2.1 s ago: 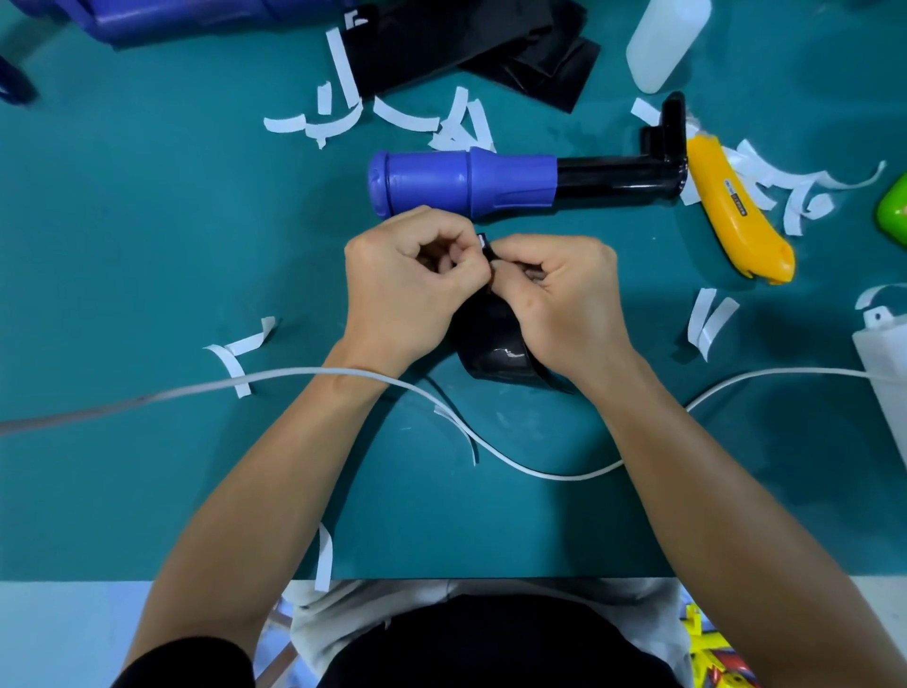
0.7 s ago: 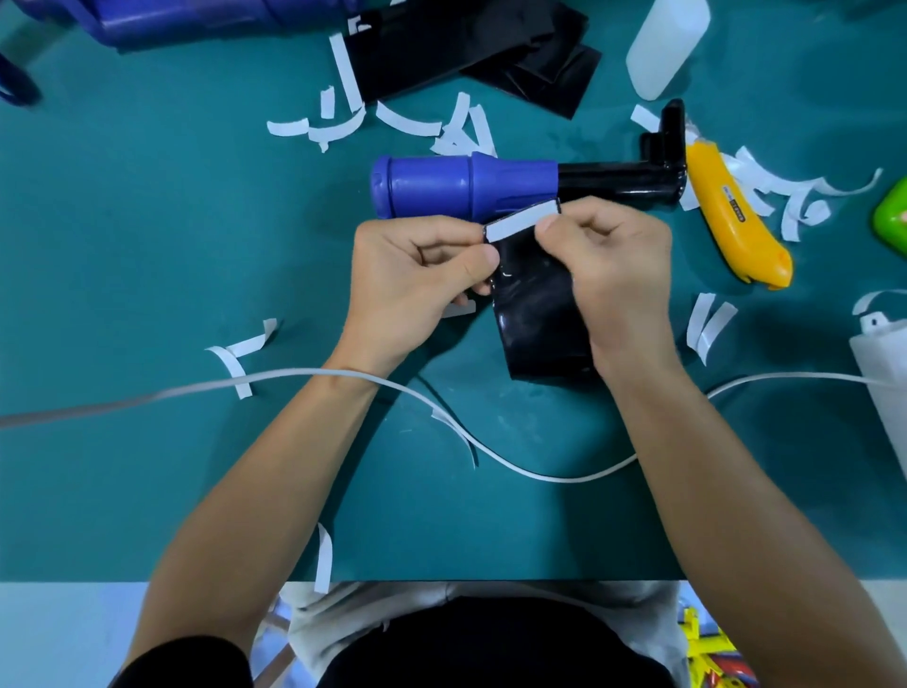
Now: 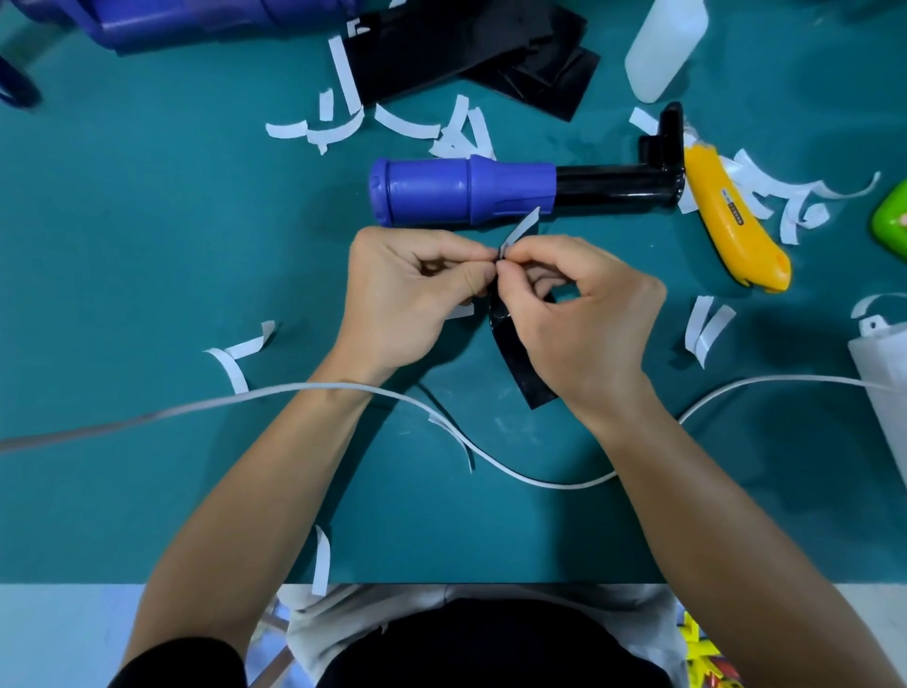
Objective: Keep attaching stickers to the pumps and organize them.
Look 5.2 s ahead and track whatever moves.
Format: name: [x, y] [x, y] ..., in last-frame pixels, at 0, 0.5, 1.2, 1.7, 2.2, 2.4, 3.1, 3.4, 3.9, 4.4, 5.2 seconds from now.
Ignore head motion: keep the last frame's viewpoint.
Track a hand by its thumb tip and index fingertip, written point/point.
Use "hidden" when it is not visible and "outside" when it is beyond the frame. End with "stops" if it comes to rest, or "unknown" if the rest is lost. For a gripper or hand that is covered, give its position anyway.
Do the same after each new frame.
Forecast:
blue and black pump: [527, 189] [527, 189] [527, 189] [527, 189] [527, 189] [527, 189] [527, 189] [527, 189] [527, 189] [530, 201] [548, 187]
black ProTaper sticker: [519, 333] [529, 333] [532, 331] [538, 333] [540, 336] [541, 338] [516, 323] [510, 347] stops
white backing paper strip: [520, 230] [509, 232] [512, 235] [517, 233] [515, 239] [519, 241] [659, 214] [614, 344] stops
translucent white glue bottle: [665, 48] [665, 48] [665, 48] [665, 48] [665, 48] [665, 48] [665, 48] [665, 48] [665, 48] [646, 2] [627, 103]
left hand: [486, 267]/[499, 249] [490, 271]/[496, 258] [495, 270]/[502, 262] [494, 269]/[494, 262] [495, 275]/[502, 264] [497, 276]/[504, 265] [467, 267]/[474, 272] [472, 276]/[472, 282] [401, 207]/[369, 131] [424, 251]/[412, 158] [438, 213]/[426, 188]
right hand: [511, 262]/[507, 261] [520, 258]/[505, 254] [523, 257]/[507, 258] [523, 260]/[509, 251] [521, 249]/[509, 256] [522, 257]/[513, 261] [687, 214]/[689, 214] [650, 288]/[627, 291] [743, 137]/[775, 90] [648, 44]/[643, 16] [610, 161]/[615, 123]

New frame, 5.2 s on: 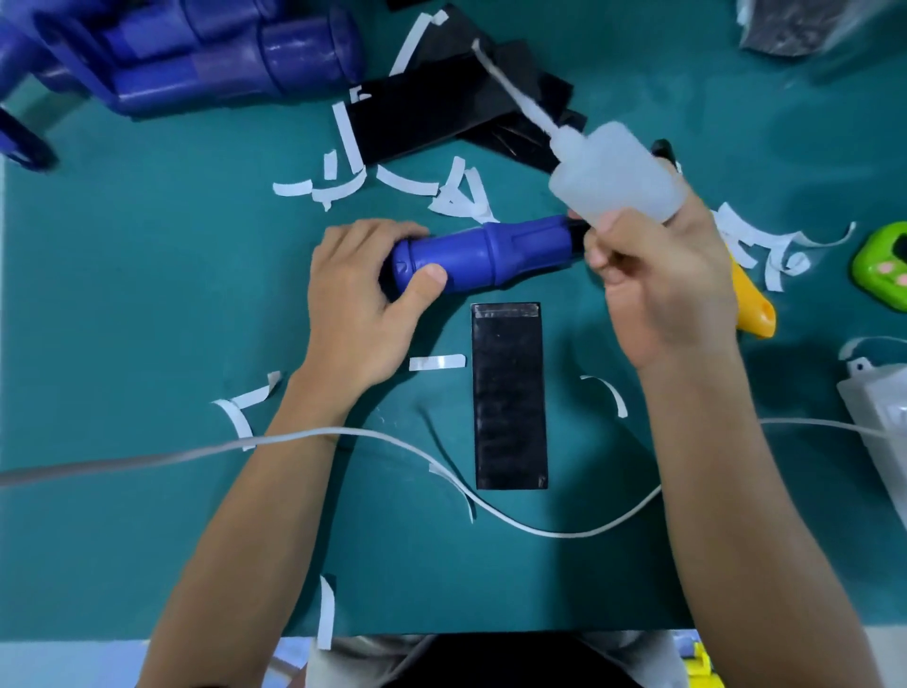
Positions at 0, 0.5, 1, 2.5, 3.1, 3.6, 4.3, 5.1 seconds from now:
blue and black pump: [541, 245] [551, 257] [545, 247] [509, 253] [503, 253] [504, 254] [509, 253] [531, 246]
translucent white glue bottle: [612, 173] [642, 160] [601, 109] [545, 160] [541, 161] [541, 160] [552, 154] [577, 136]
left hand: [438, 268]/[425, 242] [443, 302]/[435, 229] [451, 297]/[429, 224] [460, 291]/[436, 234] stops
right hand: [599, 224]/[602, 189] [587, 192]/[600, 172] [583, 127]/[555, 113] [490, 176]/[514, 187] [488, 179]/[514, 192] [490, 178]/[516, 195] [500, 171]/[523, 194] [524, 162]/[561, 181]

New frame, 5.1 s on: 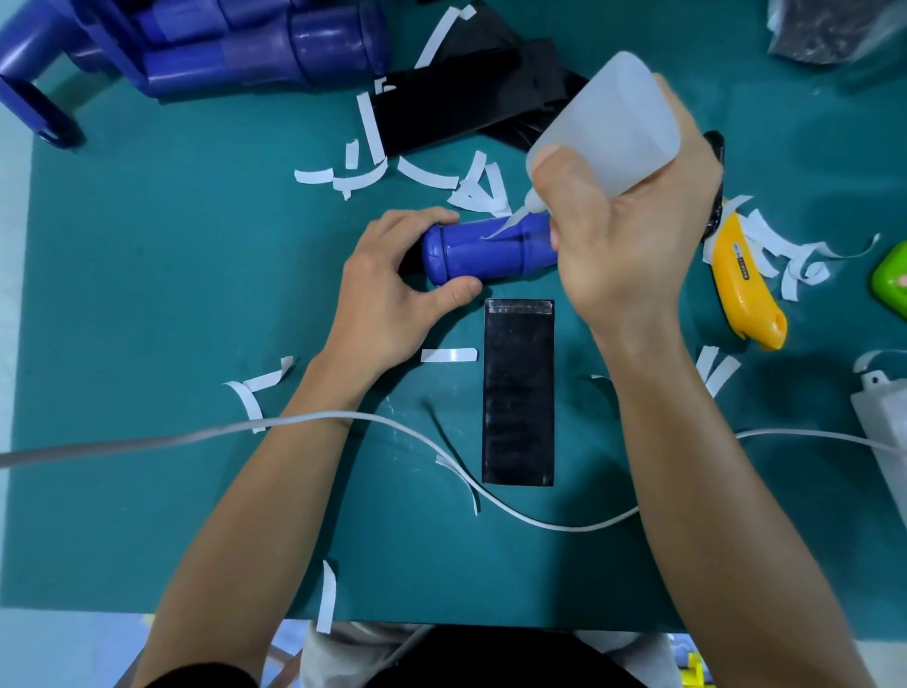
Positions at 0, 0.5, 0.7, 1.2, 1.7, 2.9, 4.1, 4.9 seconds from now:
blue and black pump: [550, 243] [565, 239] [571, 237] [573, 234] [573, 227] [572, 238] stops
black ProTaper sticker: [519, 393] [519, 393] [519, 393] [519, 393] [519, 393] [496, 319] [496, 331] [500, 333]
translucent white glue bottle: [605, 132] [675, 129] [705, 128] [783, 125] hidden [649, 279] stops
left hand: [474, 287]/[453, 226] [475, 286]/[453, 227] [475, 286]/[453, 227] [476, 294]/[449, 205] [437, 297]/[442, 208] [427, 306]/[452, 236] [452, 248]/[451, 230] [478, 231]/[457, 233]

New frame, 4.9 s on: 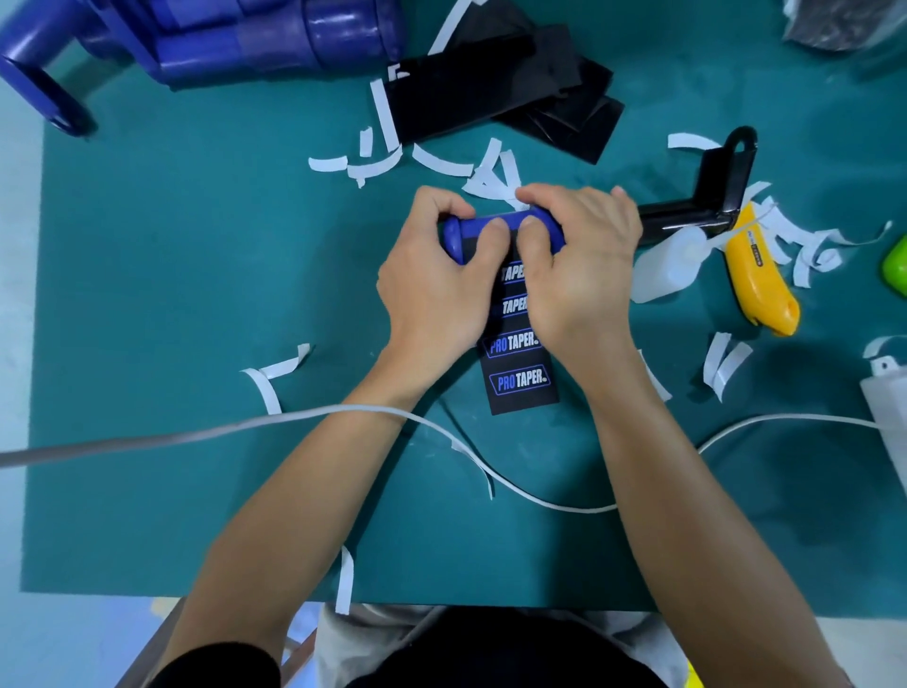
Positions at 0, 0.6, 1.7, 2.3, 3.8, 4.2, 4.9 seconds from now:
blue and black pump: [592, 227] [593, 230] [471, 183] [468, 270] [511, 300] [521, 294] [525, 310]
black ProTaper sticker: [516, 321] [510, 321] [371, 179] [378, 203] [439, 230] [452, 217] [474, 218]
left hand: [495, 219]/[473, 221] [457, 227]/[466, 228] [377, 213]/[351, 192] [344, 210]/[338, 203] [440, 224]/[418, 229] [438, 217]/[434, 212] [452, 217]/[494, 244]
right hand: [536, 215]/[527, 197] [556, 229]/[539, 199] [473, 228]/[436, 123] [467, 257]/[452, 288] [511, 254]/[449, 302] [525, 241]/[453, 295] [529, 241]/[478, 342]

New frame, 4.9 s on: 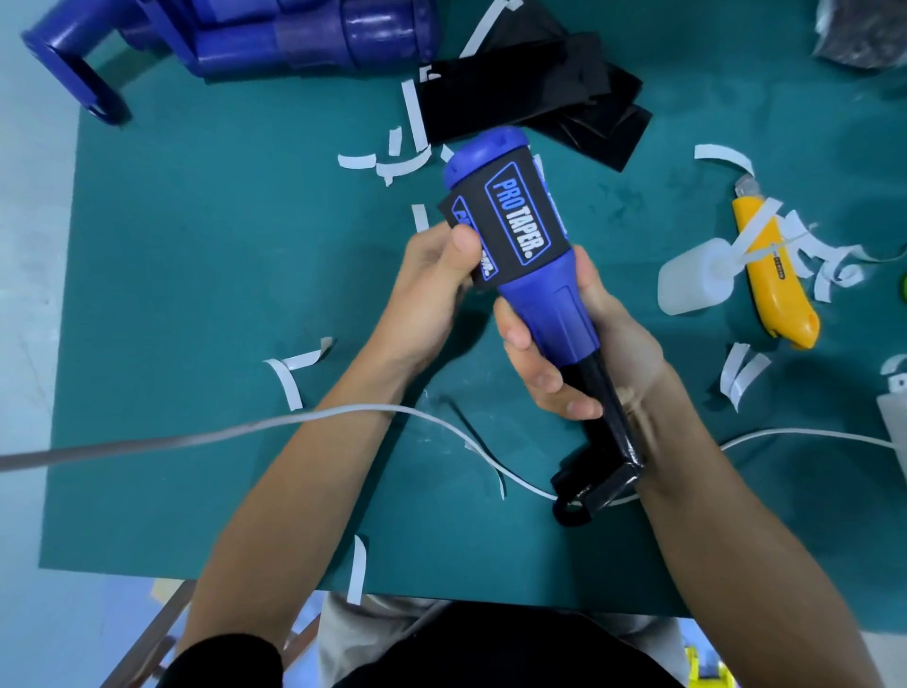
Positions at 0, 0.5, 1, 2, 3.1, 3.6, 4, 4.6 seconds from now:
blue and black pump: [553, 312] [532, 314] [602, 196] [480, 261] [485, 261] stops
black ProTaper sticker: [506, 220] [500, 224] [681, 91] [562, 253] stops
left hand: [489, 218]/[522, 246] [492, 235]/[492, 215] [523, 326]/[548, 222] [510, 316]/[509, 198] [537, 253]/[534, 221] [524, 246]/[537, 223] [526, 247]/[537, 223] [543, 269]/[534, 224]
right hand: [560, 244]/[504, 341] [525, 234]/[506, 217] [678, 149]/[614, 137] [550, 292]/[581, 221] [583, 268]/[594, 265] [600, 264]/[597, 233] [575, 287]/[598, 239] [595, 272]/[601, 242]

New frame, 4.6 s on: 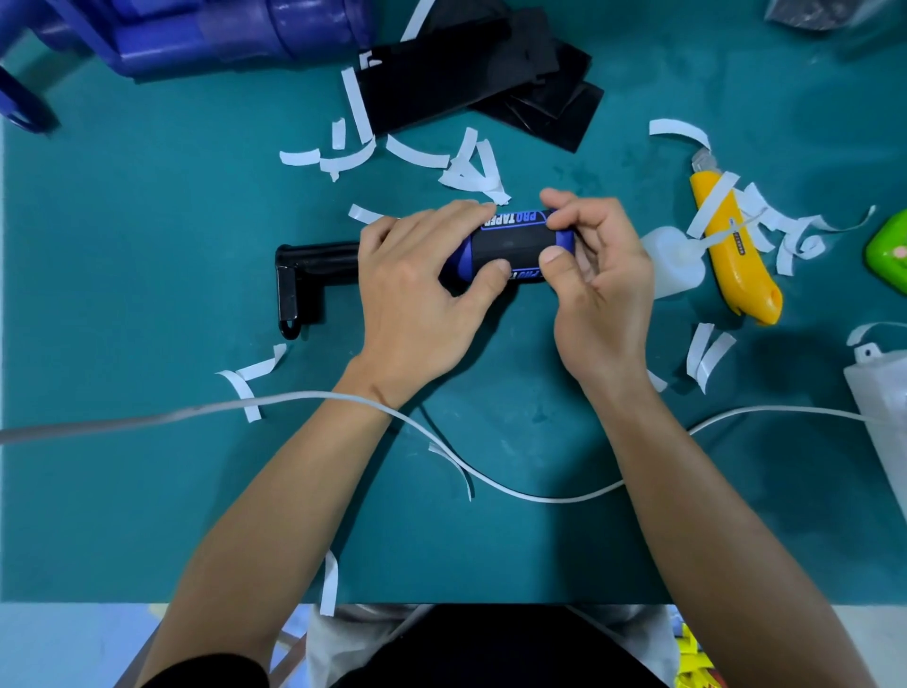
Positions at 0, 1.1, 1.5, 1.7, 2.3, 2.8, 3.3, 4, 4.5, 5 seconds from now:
left hand: [497, 259]/[485, 213] [501, 264]/[486, 214] [496, 250]/[488, 214] [494, 248]/[487, 212] [485, 247]/[487, 213] [476, 244]/[488, 211] [518, 260]/[500, 213] [510, 254]/[492, 209] stops
right hand: [551, 259]/[552, 228] [539, 261]/[540, 262] [536, 259]/[542, 255] [534, 259]/[543, 256] [541, 252]/[555, 236] [549, 242]/[562, 231] [556, 240]/[564, 229] [534, 269]/[540, 223] [542, 266]/[539, 233] [543, 262]/[538, 224]

